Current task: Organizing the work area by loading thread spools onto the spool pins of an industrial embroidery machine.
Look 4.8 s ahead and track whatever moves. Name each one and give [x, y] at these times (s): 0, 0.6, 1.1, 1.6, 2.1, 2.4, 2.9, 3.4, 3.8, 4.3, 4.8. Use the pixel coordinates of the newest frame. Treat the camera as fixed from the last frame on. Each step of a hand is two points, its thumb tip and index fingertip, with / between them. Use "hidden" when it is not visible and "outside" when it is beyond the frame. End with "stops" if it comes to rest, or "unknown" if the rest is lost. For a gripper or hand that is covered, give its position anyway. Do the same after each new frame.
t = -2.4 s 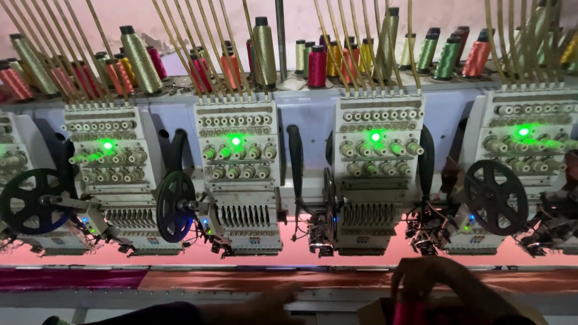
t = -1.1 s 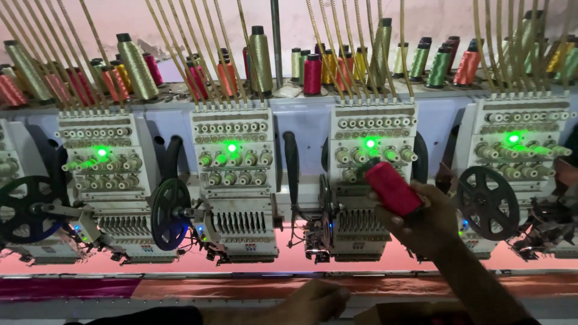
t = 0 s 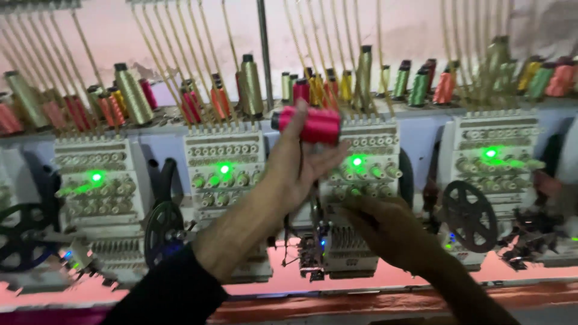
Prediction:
pink thread spool: [309, 125] [118, 61] [88, 93] [119, 144] [181, 155] [201, 147] [239, 68] [234, 84] stops
green thread spool: [419, 88] [419, 88] [419, 88] [419, 88] [259, 91] [258, 95] [233, 108] [172, 132] [160, 136] [298, 87] [164, 33]
left hand: [300, 99]/[313, 119] [74, 50]/[122, 82] [47, 83]/[85, 101] [85, 153]/[119, 148] [176, 176]/[176, 163] [201, 144]/[207, 140] [245, 67]/[240, 70] [203, 98]/[211, 108] [169, 80]/[187, 87] [147, 50]/[160, 62] [156, 61]/[172, 63]
right hand: [350, 212]/[344, 202] [296, 175]/[295, 176] [230, 129]/[231, 124] [269, 96]/[281, 93] [208, 102]/[216, 69] [216, 99]/[250, 73] [197, 96]/[229, 87] [149, 132]/[175, 114] [143, 147]/[155, 114] [275, 56]/[294, 54] [158, 34]/[190, 28]

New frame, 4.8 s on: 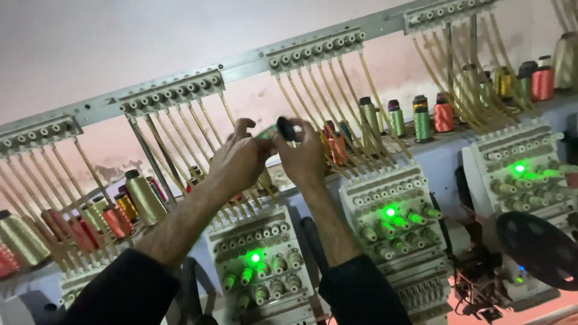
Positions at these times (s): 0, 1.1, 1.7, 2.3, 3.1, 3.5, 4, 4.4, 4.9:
green thread spool: [275, 132] outside outside hidden hidden hidden [422, 312] [397, 282] hidden
left hand: [270, 157]/[279, 155] [241, 145]/[250, 149] [281, 150]/[272, 163] [305, 145]/[304, 151] [301, 137]/[303, 143] [320, 139]/[288, 141] [311, 247]/[326, 251] [327, 226]/[330, 223] [332, 254]/[320, 240]
right hand: [271, 134]/[291, 121] [333, 290]/[337, 296] [305, 324]/outside outside outside outside [342, 300]/[350, 301] [330, 249]/[330, 257] [333, 256]/[328, 264]

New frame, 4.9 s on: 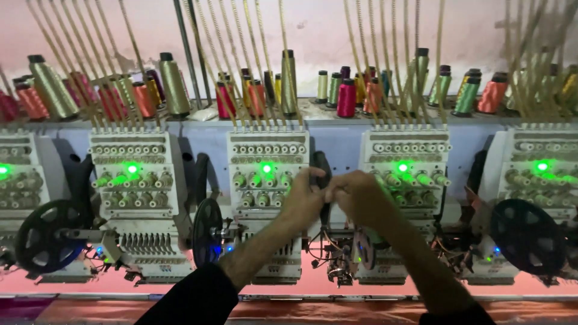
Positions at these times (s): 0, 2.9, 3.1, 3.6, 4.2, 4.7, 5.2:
pink thread spool: hidden outside [447, 292] [498, 163] [456, 156] [397, 148] [394, 149]
right hand: [335, 192]/[327, 198] outside/[404, 314] [449, 255]/[444, 267] [540, 157]/[470, 150] [484, 148]/[440, 145] [437, 197]/[427, 201] [438, 229]/[453, 241]

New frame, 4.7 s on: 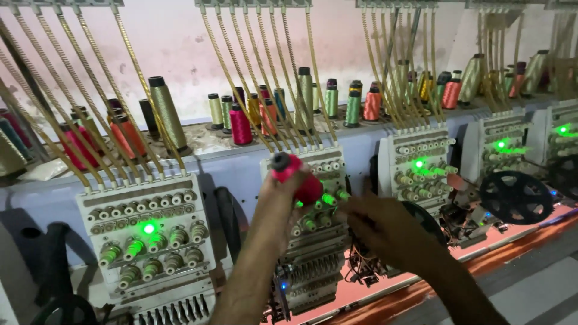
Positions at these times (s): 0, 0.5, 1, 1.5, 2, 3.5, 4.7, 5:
pink thread spool: [297, 179] [292, 183] [317, 184] [332, 201] [344, 215] [365, 107] stops
green thread spool: [353, 107] [353, 107] [353, 107] [353, 107] [343, 83] [374, 133] [332, 60] [366, 83]
left hand: [304, 168]/[297, 163] [272, 157]/[293, 197] [322, 195]/[316, 199] unknown
right hand: [344, 219]/[337, 223] [352, 246]/[367, 255] [353, 156]/[341, 150] [327, 128]/[329, 115] [334, 105]/[329, 89] [384, 140]/[377, 130] [367, 82]/[364, 48] [384, 81]/[388, 71]

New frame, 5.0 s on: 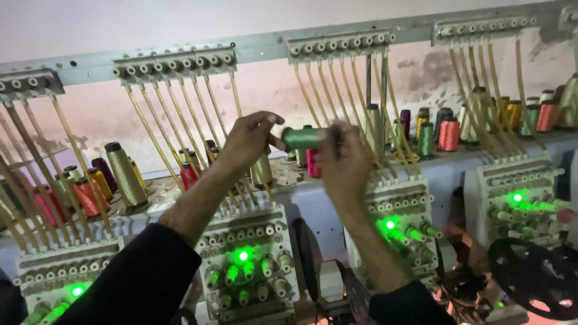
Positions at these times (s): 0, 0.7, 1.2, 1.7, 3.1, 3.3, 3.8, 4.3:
green thread spool: [305, 138] [408, 264] [411, 317] hidden outside outside hidden hidden
left hand: [272, 118]/[282, 122] [236, 124]/[242, 129] [226, 134]/[233, 143] [276, 137]/[271, 149] [246, 253]/[265, 253] [216, 261]/[231, 262] [191, 260]/[192, 252] [202, 273]/[199, 265]
right hand: [323, 135]/[329, 124] [354, 227]/[360, 197] [335, 290]/[352, 313] [297, 323]/outside [235, 299]/outside [181, 276]/outside [137, 301]/outside outside

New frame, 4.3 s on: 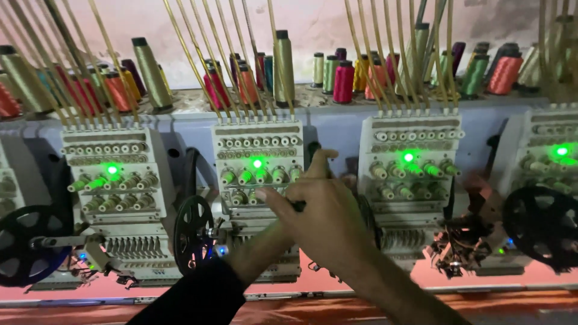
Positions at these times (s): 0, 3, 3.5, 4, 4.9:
pink thread spool: hidden outside [555, 218] outside [432, 123]
left hand: [335, 172]/[333, 165] outside [539, 246]/[539, 223] [479, 197]/[494, 222] [417, 107]/[468, 111]
right hand: [258, 194]/[293, 224] [462, 314]/[449, 304] outside/[571, 197] outside/[550, 154] [536, 277]/[528, 289]

